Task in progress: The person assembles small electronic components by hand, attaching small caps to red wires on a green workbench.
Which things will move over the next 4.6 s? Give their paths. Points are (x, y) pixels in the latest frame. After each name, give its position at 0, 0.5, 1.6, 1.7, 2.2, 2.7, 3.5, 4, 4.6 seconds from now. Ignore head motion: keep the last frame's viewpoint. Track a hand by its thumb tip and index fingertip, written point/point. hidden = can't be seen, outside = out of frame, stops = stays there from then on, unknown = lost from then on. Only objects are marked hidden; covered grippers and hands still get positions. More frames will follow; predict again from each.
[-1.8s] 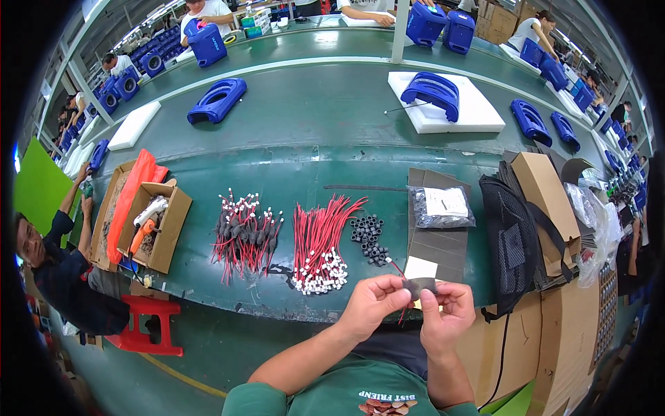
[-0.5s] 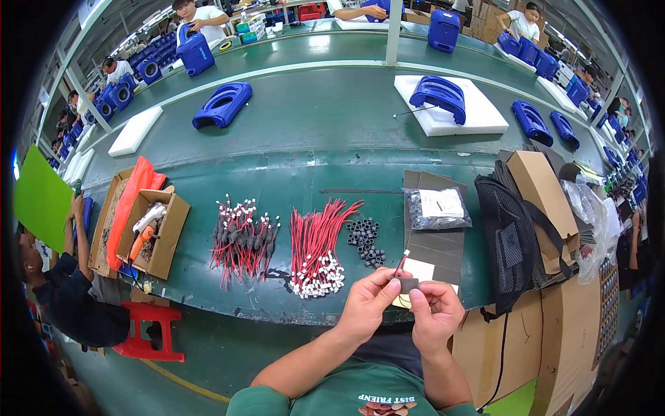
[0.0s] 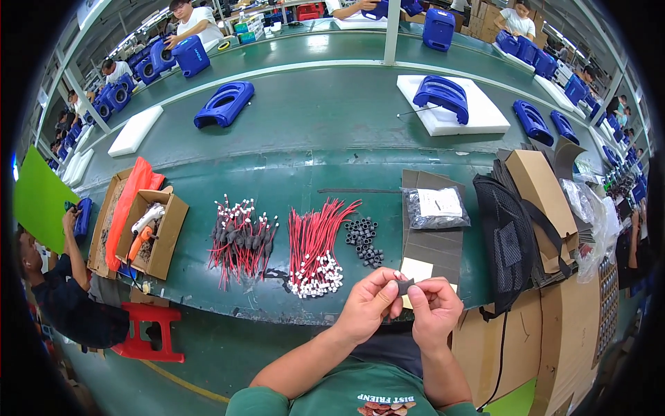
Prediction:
red and black wire with white connector: (401, 287) (404, 296) (407, 308) (405, 306) (365, 287) (220, 238) hidden hidden hidden
dark gray foam strip: (405, 286) (404, 298) hidden hidden hidden (221, 237) hidden hidden hidden
left hand: (397, 282)/(403, 278) (395, 288)/(400, 290) (403, 301)/(406, 318) (401, 299)/(407, 318) (363, 287)/(369, 294) (213, 226)/(214, 229) (309, 255)/(302, 255) (299, 253)/(291, 257) (389, 316)/(379, 316)
right hand: (413, 287)/(418, 287) (405, 296)/(412, 281) (410, 296)/(408, 297) (410, 295)/(408, 296) (415, 289)/(421, 275) (425, 283)/(430, 269) (415, 290)/(418, 278) (408, 295)/(410, 284) (418, 278)/(406, 264)

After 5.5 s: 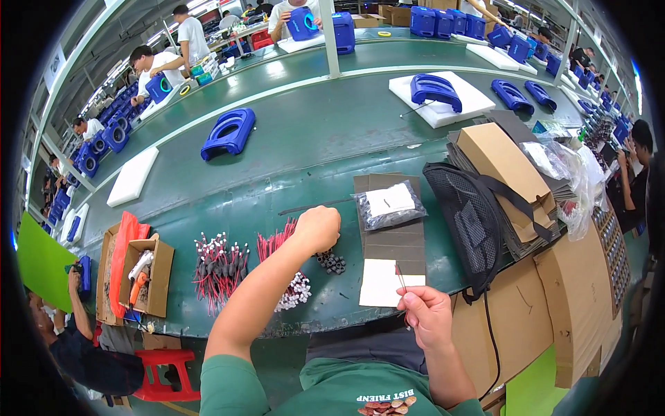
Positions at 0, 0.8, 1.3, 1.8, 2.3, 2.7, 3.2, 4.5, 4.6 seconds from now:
red and black wire with white connector: (404, 294) (376, 302) (369, 306) (382, 306) (383, 311) (386, 307) (365, 310) (376, 320) (376, 326)
small black ring cap: hidden (356, 280) (360, 290) (379, 310) (373, 306) (368, 303) (362, 300) (371, 313) (373, 320)
left hand: (335, 234)/(333, 231) (348, 278)/(358, 274) (355, 285)/(360, 285) (373, 314)/(372, 314) (376, 313)/(377, 314) (368, 313)/(369, 315) (347, 286)/(348, 289) (362, 301)/(371, 301) (365, 307)/(373, 309)
right hand: (407, 294)/(400, 290) (378, 303)/(375, 305) (377, 298)/(376, 291) (390, 292)/(384, 292) (392, 292)/(384, 282) (403, 283)/(398, 283) (383, 314)/(386, 309) (378, 304)/(380, 292) (376, 301)/(372, 293)

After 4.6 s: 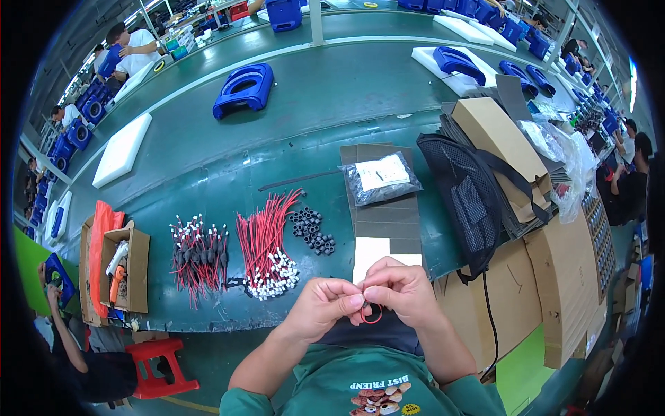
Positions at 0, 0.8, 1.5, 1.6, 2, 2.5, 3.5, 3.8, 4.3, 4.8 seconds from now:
red and black wire with white connector: (370, 315) (380, 308) (343, 280) (344, 282) (349, 285) (363, 301) (362, 307) (343, 286) (335, 288) (359, 289)
small black ring cap: (367, 309) (373, 320) (356, 289) (355, 292) (352, 295) (355, 299) (361, 307) (342, 287) (333, 285) (358, 297)
left hand: (357, 294)/(366, 296) (371, 312)/(379, 315) (350, 286)/(365, 283) (347, 285)/(360, 281) (345, 282)/(360, 290) (361, 307)/(373, 315) (354, 298)/(369, 306) (332, 278)/(351, 281) (324, 276)/(342, 279) (352, 293)/(361, 305)
right hand: (369, 288)/(364, 280) (393, 263)/(391, 273) (382, 285)/(375, 285) (370, 296)/(364, 294) (361, 306)/(361, 308) (360, 281)/(358, 279) (355, 278)/(351, 289) (359, 291)/(351, 294) (346, 307)/(345, 310) (360, 282)/(358, 287)

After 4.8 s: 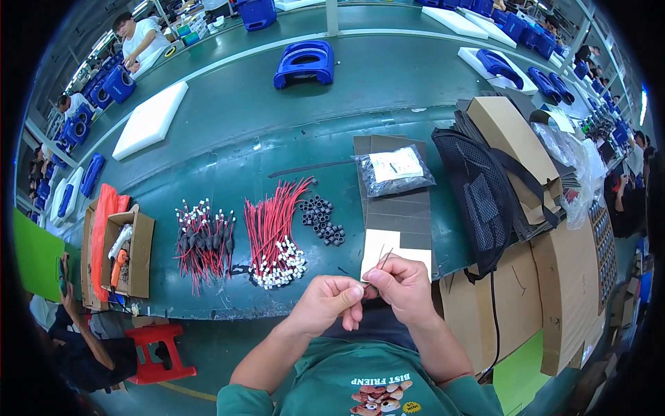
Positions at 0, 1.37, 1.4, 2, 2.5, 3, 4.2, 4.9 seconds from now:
red and black wire with white connector: (368, 282) (377, 243) (377, 243) (379, 244) (378, 244) (388, 259) (383, 268) (375, 272)
small black ring cap: (366, 290) (376, 243) (376, 243) (377, 244) (377, 244) (388, 260) hidden hidden
dark gray foam strip: (416, 240) (414, 238) (414, 238) (413, 237) (460, 245) (416, 270) (386, 264) (377, 272)
left hand: (360, 285)/(368, 299) (382, 248)/(386, 253) (383, 248)/(386, 253) (384, 247)/(388, 254) (382, 250)/(386, 255) (391, 267)/(395, 262) (375, 261)/(385, 262) (365, 255)/(373, 256)
right hand: (370, 275)/(367, 279) (421, 253)/(408, 246) (419, 253)/(407, 246) (417, 248)/(414, 246) (473, 245)/(476, 244) (421, 273)/(436, 261) (394, 262)/(410, 256) (377, 269)/(395, 258)

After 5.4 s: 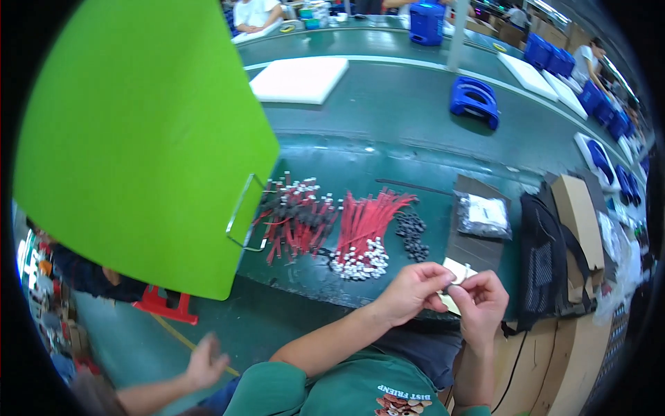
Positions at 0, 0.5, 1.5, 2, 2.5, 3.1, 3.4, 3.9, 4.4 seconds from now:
red and black wire with white connector: (451, 286) (452, 285) (449, 279) (458, 293) (459, 292) (449, 292) (445, 293) (416, 273) (286, 216)
dark gray foam strip: (449, 287) (451, 287) (447, 283) (457, 295) hidden hidden hidden hidden (287, 214)
left hand: (445, 274)/(452, 276) (445, 287)/(452, 278) (443, 276)/(444, 283) (453, 295)/(452, 300) (453, 290)/(452, 306) (446, 295)/(446, 303) (443, 298)/(441, 305) (416, 270)/(416, 281) (288, 218)/(288, 222)
right hand: (453, 286)/(464, 286) (457, 289)/(465, 286) (453, 283)/(461, 274) (458, 291)/(457, 286) (465, 290)/(456, 286) (461, 285)/(452, 293) (455, 284)/(448, 297) (458, 275)/(461, 266) (469, 278)/(475, 269)

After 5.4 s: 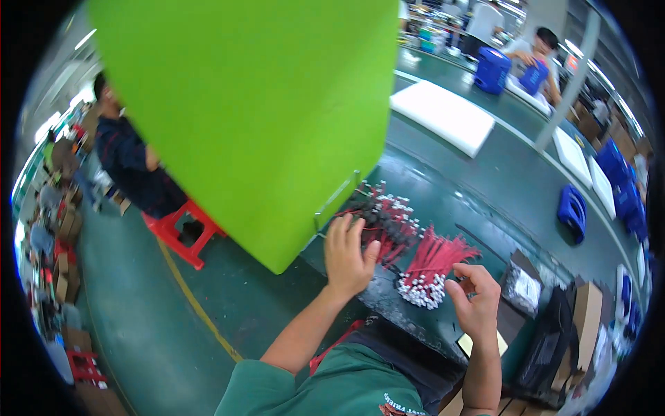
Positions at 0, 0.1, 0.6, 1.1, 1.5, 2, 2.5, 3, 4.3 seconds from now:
pile of foam-wrapped wires: (382, 219) (382, 219) (382, 219) (382, 219) (387, 223) (388, 224) (390, 227) (398, 234) (400, 234)
left hand: (378, 244)/(362, 224) (381, 248)/(365, 227) (371, 240)/(360, 225) (371, 243)/(361, 227) (378, 212)/(355, 199) (390, 202)/(369, 188) (406, 198)/(376, 197) (409, 207)/(381, 203) (408, 231)/(375, 196)
right hand: (451, 284)/(459, 269) (435, 280)/(442, 266) (421, 325)/(426, 316) (418, 324)/(424, 321) (416, 328)/(422, 324) (414, 331)/(420, 326) (415, 327)/(421, 322) (417, 326)/(421, 323) (422, 268)/(448, 248)

